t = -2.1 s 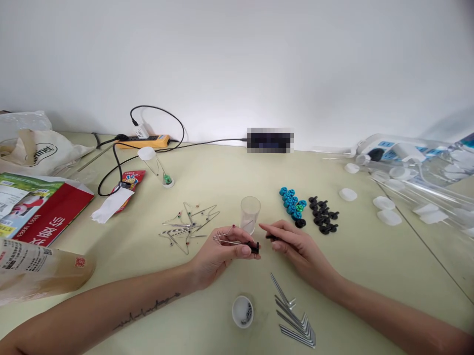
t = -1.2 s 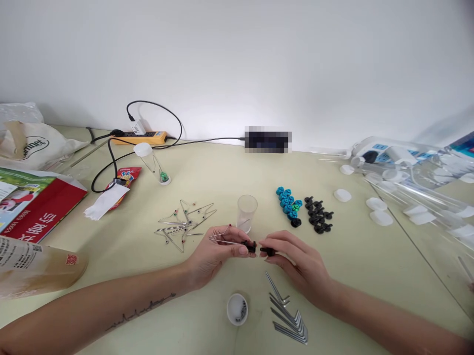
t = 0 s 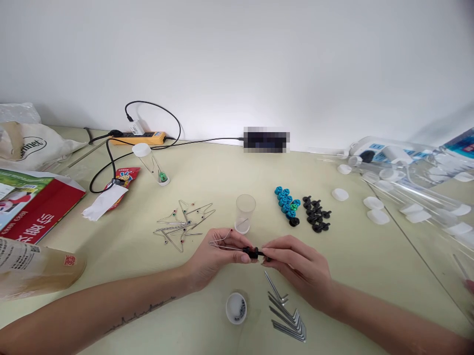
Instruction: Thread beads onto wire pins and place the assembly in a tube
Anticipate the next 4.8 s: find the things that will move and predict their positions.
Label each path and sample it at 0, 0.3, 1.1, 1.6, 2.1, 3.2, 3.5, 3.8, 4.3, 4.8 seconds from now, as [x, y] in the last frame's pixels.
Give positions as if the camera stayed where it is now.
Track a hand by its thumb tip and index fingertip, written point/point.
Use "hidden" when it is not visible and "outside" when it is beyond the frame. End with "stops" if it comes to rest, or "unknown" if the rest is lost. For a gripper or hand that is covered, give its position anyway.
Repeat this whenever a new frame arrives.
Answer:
black hub with beaded wire pins: [238, 249] [238, 250] [241, 256] [238, 245] [235, 239] [237, 243] [237, 246] [239, 248] [242, 241] [240, 246]
black thumb screw: [263, 255] [264, 256] [268, 265] [245, 278] [239, 288] [266, 244] [266, 250] [266, 254] [269, 245] [267, 252]
left hand: [252, 261]/[251, 248] [252, 263]/[249, 251] [256, 272]/[251, 257] [252, 256]/[248, 245] [247, 244]/[245, 235] [248, 249]/[246, 241] [251, 255]/[249, 246] [253, 257]/[250, 247] [256, 251]/[253, 242] [255, 255]/[253, 247]
right hand: [273, 260]/[262, 254] [271, 261]/[262, 254] [275, 261]/[258, 254] [271, 248]/[261, 245] [259, 295]/[239, 296] [270, 248]/[263, 242] [270, 252]/[266, 248] [272, 255]/[266, 250] [274, 248]/[268, 246] [276, 256]/[267, 255]

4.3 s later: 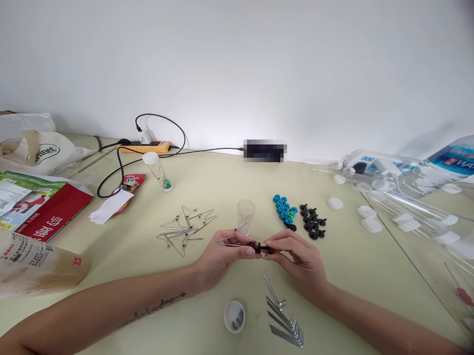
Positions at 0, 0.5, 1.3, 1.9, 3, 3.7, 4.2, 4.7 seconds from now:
left hand: [254, 254]/[252, 246] [253, 257]/[252, 250] [254, 261]/[251, 251] [255, 263]/[253, 252] [255, 261]/[252, 250] [255, 265]/[254, 253] [256, 259]/[253, 250] [254, 256]/[251, 247]
right hand: [271, 252]/[265, 249] [272, 259]/[265, 257] [270, 259]/[264, 255] [268, 259]/[257, 253] [269, 258]/[266, 254] [268, 256]/[262, 251] [268, 240]/[267, 253] [265, 249]/[252, 238]

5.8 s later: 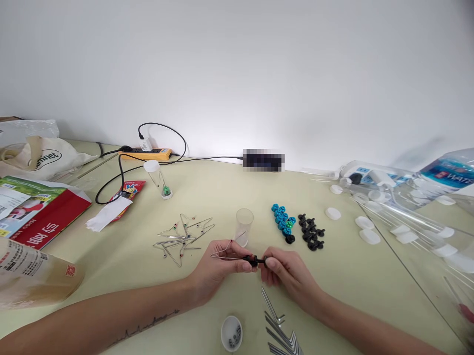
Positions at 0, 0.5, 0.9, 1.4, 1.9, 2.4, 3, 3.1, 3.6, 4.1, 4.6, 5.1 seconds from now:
left hand: [252, 266]/[248, 257] [247, 257]/[246, 249] [246, 257]/[246, 249] [248, 261]/[246, 251] [250, 262]/[246, 253] [251, 263]/[247, 253] [251, 263]/[247, 253] [251, 264]/[247, 254] [250, 262]/[246, 252] [249, 261]/[246, 252] [251, 267]/[249, 257] [253, 269]/[249, 259]
right hand: [268, 258]/[263, 272] [282, 251]/[259, 254] [283, 252]/[258, 249] [283, 251]/[259, 261] [285, 252]/[259, 251] [282, 250]/[260, 259] [285, 250]/[261, 262] [285, 252]/[259, 257] [280, 251]/[260, 264] [280, 253]/[260, 266] [260, 263]/[262, 267] [260, 264]/[263, 268]

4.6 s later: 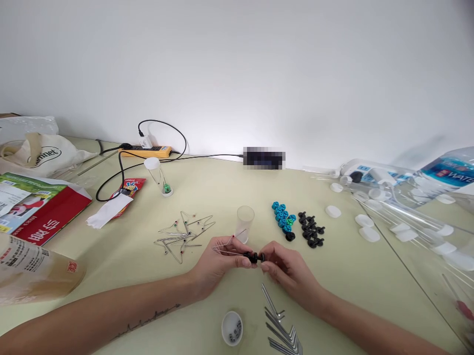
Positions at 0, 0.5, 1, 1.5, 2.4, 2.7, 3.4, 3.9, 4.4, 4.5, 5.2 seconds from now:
right hand: [261, 260]/[263, 264] [261, 261]/[263, 265] [263, 261]/[268, 274] [266, 258]/[267, 274] [262, 264]/[268, 273] [262, 264]/[268, 274] [264, 261]/[268, 275] [263, 258]/[269, 273] [264, 259]/[270, 277] [264, 259]/[270, 277] [263, 263]/[264, 262]

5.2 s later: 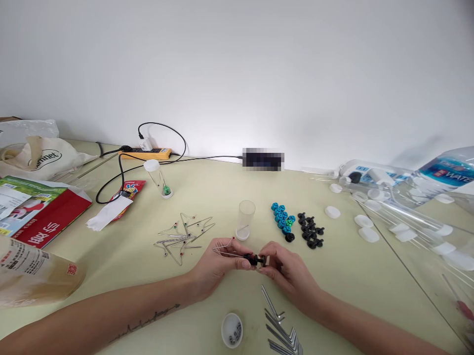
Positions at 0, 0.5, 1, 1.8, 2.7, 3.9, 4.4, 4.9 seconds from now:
right hand: [262, 264]/[263, 264] [264, 263]/[265, 272] [269, 265]/[263, 268] [262, 264]/[268, 273] [264, 268]/[265, 272] [264, 267]/[261, 264] [267, 264]/[262, 267] [263, 267]/[267, 274]

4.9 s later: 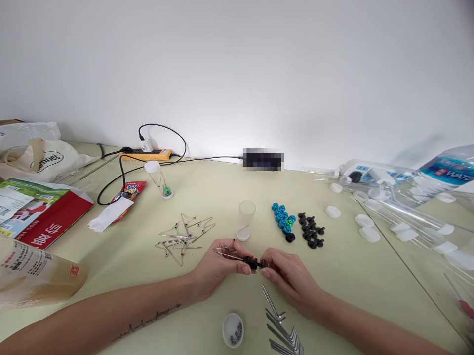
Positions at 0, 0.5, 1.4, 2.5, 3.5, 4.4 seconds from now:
right hand: [263, 267]/[268, 274] [275, 264]/[263, 262] [281, 264]/[262, 260] [264, 267]/[262, 265] [262, 266]/[268, 273] [262, 266]/[264, 268]

